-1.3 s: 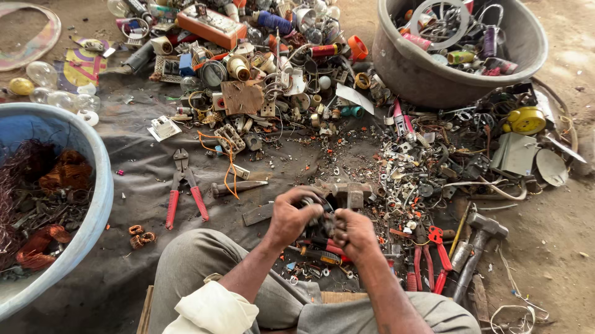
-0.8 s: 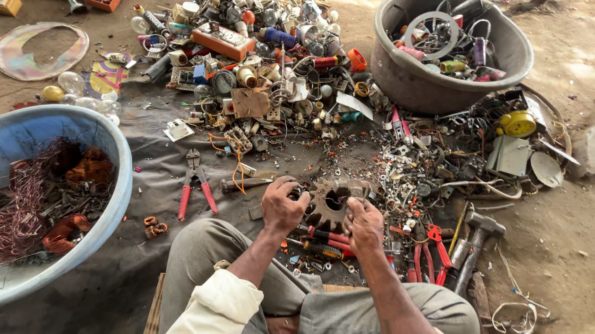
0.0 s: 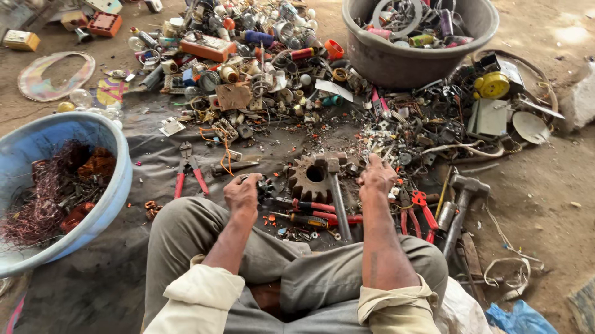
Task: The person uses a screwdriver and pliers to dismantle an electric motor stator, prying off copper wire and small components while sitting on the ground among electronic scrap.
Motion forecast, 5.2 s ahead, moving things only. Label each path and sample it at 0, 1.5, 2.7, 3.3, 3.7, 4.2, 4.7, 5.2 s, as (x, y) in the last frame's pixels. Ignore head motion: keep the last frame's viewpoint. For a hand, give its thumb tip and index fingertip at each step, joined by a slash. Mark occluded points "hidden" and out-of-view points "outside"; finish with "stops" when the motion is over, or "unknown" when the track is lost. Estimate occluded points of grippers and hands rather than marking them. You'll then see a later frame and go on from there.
black motor stator with copper windings: (261, 189) (269, 162) (271, 170) (270, 176) (276, 182) (276, 184) (272, 184) (259, 165)
screwdriver with black, yellow and red handle: (305, 219) (307, 191) (292, 182) (299, 193) (294, 189) (296, 187) (302, 193) (311, 200)
left hand: (257, 176)/(256, 180) (264, 157)/(265, 150) (277, 165)/(273, 162) (262, 160)/(270, 159) (273, 167)/(281, 166) (280, 180)/(280, 176) (272, 169)/(275, 169) (258, 154)/(256, 152)
right hand: (370, 153)/(370, 159) (306, 196)/(303, 187) (298, 191)/(294, 181) (303, 189)/(298, 185) (293, 185)/(290, 184) (296, 190)/(298, 190) (305, 187)/(305, 188) (285, 217)/(282, 208)

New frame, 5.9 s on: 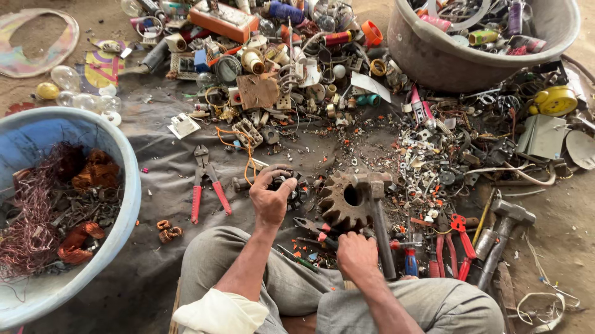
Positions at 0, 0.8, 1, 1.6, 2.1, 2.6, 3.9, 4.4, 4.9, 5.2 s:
black motor stator with copper windings: (291, 188) (274, 186) (279, 187) (286, 193) (285, 190) (273, 185) (297, 205) (286, 189) (291, 188) (296, 197)
combination pliers with red and black handles: (325, 234) (318, 217) (321, 220) (321, 218) (332, 222) (338, 223) (373, 206) (358, 217) (335, 221) (330, 223)
left hand: (292, 182)/(290, 177) (269, 176)/(266, 172) (277, 181)/(273, 176) (286, 186)/(282, 179) (285, 180)/(281, 174) (274, 177)/(268, 174) (293, 192)/(297, 188) (287, 181)/(283, 175) (296, 189)/(293, 181) (301, 196)/(299, 186)
right hand: (344, 245)/(343, 246) (321, 257)/(314, 246) (322, 260)/(316, 247) (321, 254)/(313, 244) (330, 256)/(330, 260) (335, 256)/(334, 256) (361, 230)/(357, 221) (356, 254)/(356, 233) (335, 263)/(328, 253) (334, 262)/(331, 257)

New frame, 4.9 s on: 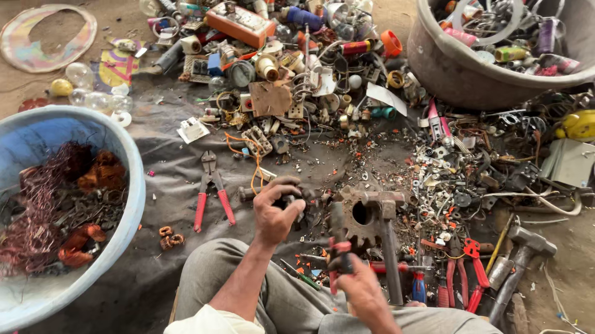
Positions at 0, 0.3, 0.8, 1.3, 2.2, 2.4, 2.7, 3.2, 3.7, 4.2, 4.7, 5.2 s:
black motor stator with copper windings: (295, 201) (300, 211) (295, 205) (292, 203) (295, 205) (293, 204) (295, 205) (289, 203) (280, 195) (289, 204) (303, 220) (288, 200)
combination pliers with red and black handles: (340, 245) (333, 247) (342, 243) (340, 242) (327, 244) (327, 245) (327, 244) (332, 247) (342, 248) (366, 242) (379, 231) (379, 232)
left hand: (300, 202)/(298, 194) (305, 210)/(304, 199) (294, 197)/(296, 190) (292, 193)/(288, 187) (295, 194)/(295, 190) (293, 192)/(292, 187) (295, 195)/(295, 190) (293, 194)/(288, 191) (288, 189)/(280, 183) (288, 192)/(281, 187) (311, 217)/(310, 212) (302, 205)/(287, 189)
right hand: (336, 281)/(330, 269) (335, 280)/(332, 274) (340, 273)/(335, 266) (340, 275)/(336, 261) (325, 280)/(321, 250) (325, 277)/(322, 254) (325, 271)/(325, 261) (329, 277)/(327, 275) (338, 275)/(334, 270) (355, 262)/(354, 253) (362, 251)/(360, 248) (361, 259)/(367, 233)

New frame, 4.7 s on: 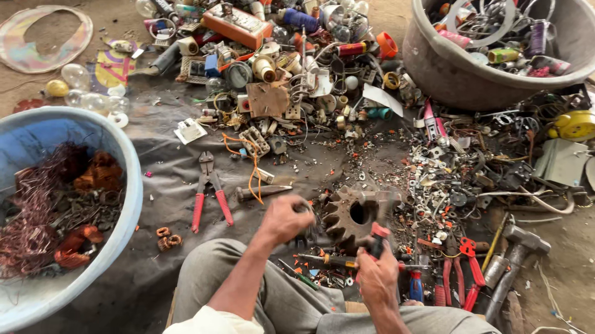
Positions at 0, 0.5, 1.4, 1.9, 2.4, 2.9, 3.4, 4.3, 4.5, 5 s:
black motor stator with copper windings: (304, 221) (289, 201) (293, 203) (301, 216) (291, 201) (306, 207) (304, 206) (293, 199) (297, 205) (283, 196)
combination pliers with red and black handles: (379, 232) (379, 232) (332, 245) (323, 251) (329, 248) (350, 244) (349, 251) (331, 241) (329, 241) (327, 253)
left hand: (311, 218)/(311, 213) (303, 206)/(288, 190) (305, 198)/(288, 188) (305, 193)/(302, 195) (294, 192)/(290, 185) (319, 208)/(305, 188) (309, 207)/(300, 179) (297, 193)/(287, 181) (299, 194)/(289, 181) (279, 180)/(275, 176)
right hand: (362, 252)/(360, 248) (362, 260)/(368, 234) (334, 277)/(330, 273) (326, 281)/(323, 276) (329, 280)/(326, 275) (340, 273)/(335, 258) (340, 279)/(336, 277) (331, 270)/(328, 247) (328, 266)/(329, 257) (330, 285)/(325, 281)

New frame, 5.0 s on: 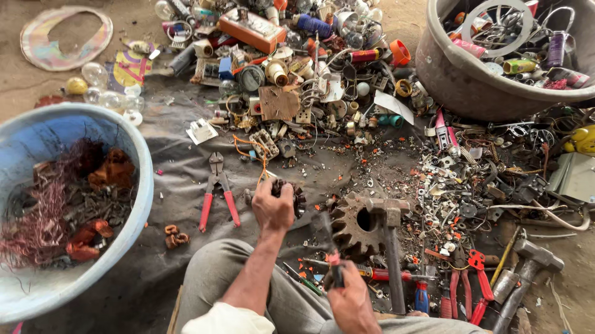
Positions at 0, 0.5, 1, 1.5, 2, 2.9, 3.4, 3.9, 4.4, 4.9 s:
black motor stator with copper windings: (289, 199) (280, 202) (279, 197) (293, 200) (292, 199) (291, 205) (289, 197) (304, 211) (297, 207) (298, 205)
combination pliers with red and black handles: (332, 257) (356, 247) (377, 239) (385, 240) (327, 253) (342, 243) (373, 240) (377, 239) (360, 247) (338, 255)
left hand: (286, 182)/(281, 178) (270, 182)/(272, 186) (267, 180)/(269, 180) (299, 192)/(284, 190) (300, 195)/(291, 189) (296, 191)/(289, 195) (290, 190)/(285, 194) (306, 199)/(303, 199) (298, 194)/(293, 191) (299, 192)/(292, 190)
right hand: (334, 290)/(329, 286) (345, 274)/(343, 266) (361, 266)/(360, 258) (369, 261)/(367, 250) (329, 287)/(330, 266) (340, 270)/(339, 262) (360, 269)/(358, 261) (360, 266)/(365, 244) (352, 277)/(345, 262) (333, 291)/(327, 278)

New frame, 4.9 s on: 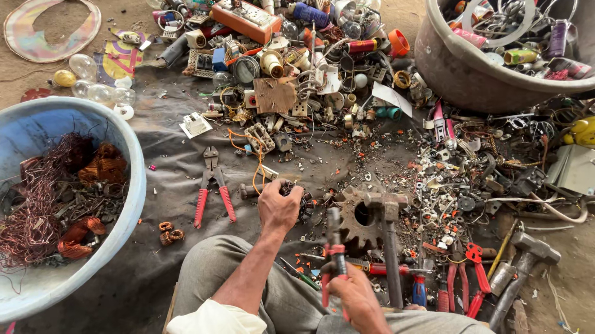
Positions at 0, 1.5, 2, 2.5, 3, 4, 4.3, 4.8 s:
black motor stator with copper windings: (296, 199) (287, 198) (280, 195) (290, 199) (292, 200) (290, 196) (301, 208) (307, 223)
combination pliers with red and black handles: (336, 250) (354, 237) (371, 229) (371, 236) (332, 248) (336, 248) (351, 227) (375, 224)
left hand: (297, 187)/(289, 184) (285, 182)/(290, 183) (272, 176)/(279, 176) (299, 193)/(287, 191) (301, 192)/(289, 188) (295, 187)/(284, 187) (302, 191)/(300, 191) (310, 200)/(315, 205)
right hand: (332, 286)/(325, 273) (345, 267)/(340, 259) (357, 257)/(353, 250) (361, 269)/(357, 247) (337, 281)/(339, 278) (341, 281)/(336, 273) (347, 258)/(343, 252) (361, 251)/(359, 248)

